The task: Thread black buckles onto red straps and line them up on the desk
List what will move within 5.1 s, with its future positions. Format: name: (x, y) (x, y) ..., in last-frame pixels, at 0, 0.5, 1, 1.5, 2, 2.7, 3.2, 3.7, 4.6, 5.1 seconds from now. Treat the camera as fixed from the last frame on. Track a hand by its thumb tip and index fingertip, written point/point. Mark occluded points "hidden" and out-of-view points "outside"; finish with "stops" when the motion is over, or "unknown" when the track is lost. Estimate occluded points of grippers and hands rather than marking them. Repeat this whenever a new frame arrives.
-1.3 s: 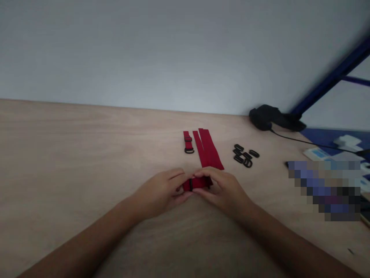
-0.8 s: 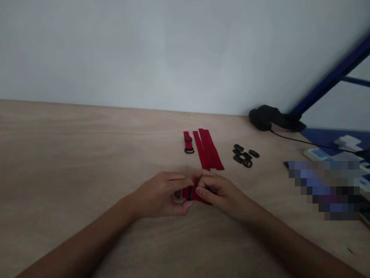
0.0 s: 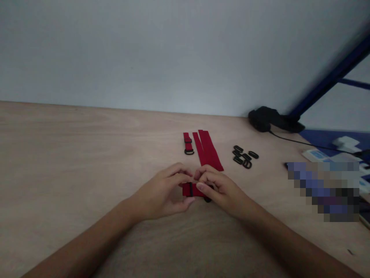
red strap: (195, 190) (193, 176) (191, 171) (189, 170) (190, 170) (192, 174) (199, 183) (197, 186) (195, 200) (196, 201)
small black slider buckle: (191, 189) (187, 170) (185, 167) (179, 164) (180, 166) (182, 167) (187, 180) (183, 184) (161, 167) (169, 177)
black D-shaped buckle: (207, 198) (198, 188) (190, 180) (193, 182) (193, 181) (194, 184) hidden hidden (204, 199) (204, 202)
left hand: (193, 199)/(197, 186) (190, 195)/(198, 180) (188, 182)/(189, 178) (190, 183)/(192, 182) (194, 184)/(190, 184) (195, 188)/(193, 187) (192, 194)/(200, 174) (185, 190)/(194, 182) (167, 165)/(168, 159) (169, 178)/(175, 176)
right hand: (198, 184)/(202, 190) (190, 196)/(196, 193) (199, 186)/(196, 187) (198, 188)/(197, 190) (195, 186)/(199, 182) (200, 190)/(201, 189) (196, 189)/(189, 177) (198, 185)/(193, 172) (202, 180)/(198, 174) (198, 182)/(194, 180)

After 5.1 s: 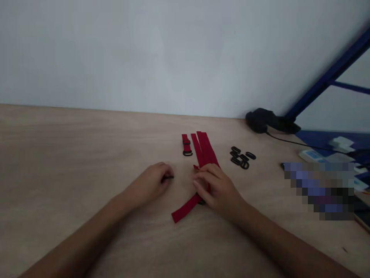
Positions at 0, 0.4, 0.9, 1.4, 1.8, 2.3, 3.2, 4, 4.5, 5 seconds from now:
red strap: (194, 202) (193, 203) (205, 187) (194, 183) (193, 184) (196, 181) (223, 168) (198, 159) (189, 154) (189, 152)
small black slider buckle: (168, 178) (198, 177) (227, 154) stops
black D-shaped buckle: (202, 202) (202, 199) (195, 192) (185, 179) (189, 184) (161, 156) (172, 171) hidden hidden (180, 176)
red strap: (186, 144) (186, 144) (186, 144) (186, 144) (186, 144) (186, 144) (186, 144) (177, 144) (168, 150) (169, 148)
small black slider buckle: (186, 142) (186, 142) (186, 142) (186, 142) (186, 142) (186, 142) (186, 142) (178, 141) (168, 147) (169, 146)
black D-shaped buckle: (187, 154) (187, 154) (187, 154) (187, 154) (187, 154) (187, 154) (187, 154) (172, 152) (164, 160) (165, 159)
red strap: (198, 152) (198, 152) (198, 152) (198, 152) (198, 152) (198, 152) (198, 152) (197, 146) (196, 143) (197, 150)
left hand: (168, 179)/(173, 177) (193, 186)/(191, 169) (188, 194)/(202, 193) (183, 180)/(192, 174) (194, 192)/(197, 180) (170, 159)/(165, 152) (178, 174)/(181, 165) (173, 161)/(174, 155) (165, 170)/(165, 165) (185, 180)/(190, 157)
right hand: (196, 182)/(192, 181) (200, 175)/(194, 169) (230, 149)/(231, 148) (192, 192)/(189, 179) (199, 183)/(192, 181) (208, 180)/(202, 177) (214, 157)/(213, 153) (196, 147)/(194, 144) (189, 160)/(188, 160) (187, 172)/(185, 168)

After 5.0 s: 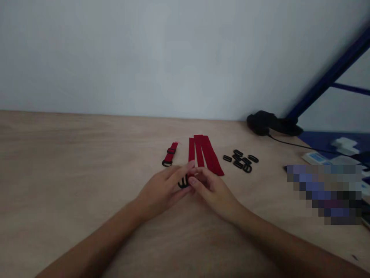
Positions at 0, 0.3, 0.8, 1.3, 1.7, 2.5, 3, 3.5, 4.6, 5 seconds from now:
black D-shaped buckle: (183, 181) (193, 193) (247, 163) (247, 163) (247, 163) (247, 163) hidden hidden hidden hidden
red strap: (171, 153) (171, 153) (172, 152) (168, 152) (168, 152) (167, 151) (174, 182) (180, 191) (191, 195) (191, 199)
small black slider buckle: (171, 151) (171, 151) (171, 151) (168, 149) (168, 149) (167, 149) (173, 178) (176, 189) (195, 194) (195, 199)
black D-shaped buckle: (167, 164) (167, 164) (166, 161) (165, 162) (165, 162) (166, 162) (176, 196) (191, 196) hidden hidden
red strap: (207, 154) (207, 154) (207, 154) (205, 153) (200, 156) stops
red strap: (213, 155) (213, 155) (213, 155) (211, 153) (209, 155) (205, 155) stops
left hand: (188, 185)/(193, 161) (201, 206)/(208, 173) (171, 169)/(173, 166) (187, 183)/(195, 178) (189, 182)/(195, 177) (173, 164)/(169, 157) (163, 179)/(175, 174) (178, 197)/(181, 188) (196, 201)/(200, 185) (198, 213)/(204, 195)
right hand: (189, 177)/(187, 172) (196, 186)/(196, 177) (248, 157)/(245, 157) (202, 182)/(201, 166) (201, 181)/(199, 166) (199, 181)/(196, 163) (203, 177)/(199, 166) (206, 174)/(200, 168) (198, 196)/(199, 195) (200, 199)/(204, 202)

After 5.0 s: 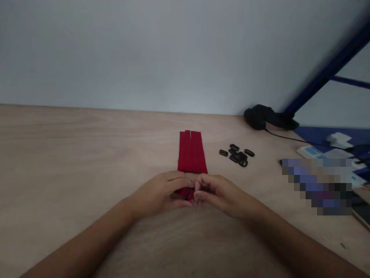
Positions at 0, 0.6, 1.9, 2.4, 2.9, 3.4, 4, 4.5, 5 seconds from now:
red strap: (185, 194) (187, 201) (197, 184) (194, 184) (194, 194) (205, 192) (196, 189) (190, 204) (194, 206)
small black slider buckle: (189, 194) (190, 201) (181, 183) (188, 184) (188, 188) (180, 179) (177, 187) (180, 183) (196, 174)
black D-shaped buckle: hidden hidden (218, 193) (196, 198) (192, 202) (208, 198) (219, 186) (204, 194) (205, 197)
left hand: (193, 208)/(199, 189) (193, 218)/(203, 200) (183, 193)/(187, 178) (189, 193)/(197, 178) (190, 200)/(199, 183) (181, 184)/(191, 170) (181, 195)/(189, 184) (185, 191)/(193, 171) (193, 190)/(192, 169)
right hand: (194, 194)/(199, 196) (195, 203)/(202, 203) (206, 188)/(210, 182) (192, 189)/(195, 184) (193, 190)/(202, 199) (209, 174)/(211, 186) (203, 196)/(205, 197) (196, 216)/(186, 190) (200, 173)/(202, 181)

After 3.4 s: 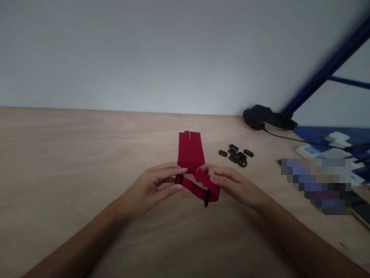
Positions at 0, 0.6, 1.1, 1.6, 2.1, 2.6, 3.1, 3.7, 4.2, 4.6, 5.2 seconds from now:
red strap: (204, 193) (196, 190) (189, 205) (194, 207) (193, 201) (184, 195) (203, 174) (187, 154) (179, 174) (179, 171) (172, 159)
small black slider buckle: (179, 180) (176, 188) (179, 184) (195, 175) (225, 148) (222, 147) stops
black D-shaped buckle: (207, 198) (218, 187) (204, 194) (204, 198) (200, 195) (189, 201) (180, 214) (174, 207) (174, 207) (174, 207) (179, 204)
left hand: (180, 185)/(190, 171) (180, 196)/(188, 185) (185, 192)/(193, 172) (192, 191)/(191, 170) (190, 212)/(184, 211) (184, 184)/(184, 195) (192, 199)/(199, 175) (157, 148)/(155, 146) (156, 150)/(149, 145) (177, 187)/(179, 168) (172, 182)/(177, 169)
right hand: (209, 175)/(210, 187) (202, 197)/(204, 198) (195, 217)/(185, 191) (199, 174)/(201, 181) (229, 147)/(229, 153) (193, 206)/(183, 187) (205, 166)/(203, 168) (212, 162)/(208, 163) (186, 199)/(186, 201) (187, 202)/(182, 203) (185, 217)/(188, 208)

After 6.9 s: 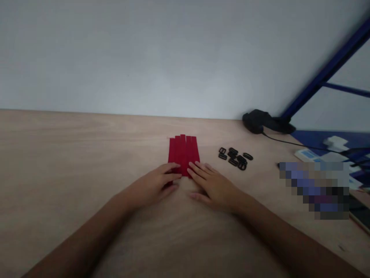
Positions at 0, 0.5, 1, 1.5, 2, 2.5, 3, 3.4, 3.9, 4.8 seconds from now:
small black slider buckle: (223, 157) (223, 157) (223, 157) (223, 157) (223, 157) (223, 157) (223, 157) (223, 157) (221, 157) (196, 187)
red strap: (195, 155) (194, 154) (194, 153) (195, 153) (195, 153) (209, 165) (226, 199) (211, 195) (214, 196) (208, 198)
left hand: (175, 184)/(185, 177) (172, 178)/(180, 176) (176, 175)/(182, 174) (174, 172)/(182, 170) (174, 175)/(182, 167) (184, 189)/(190, 171) (183, 182)/(192, 176) (186, 193)/(192, 189) (187, 203)/(191, 202) (192, 192)/(191, 186)

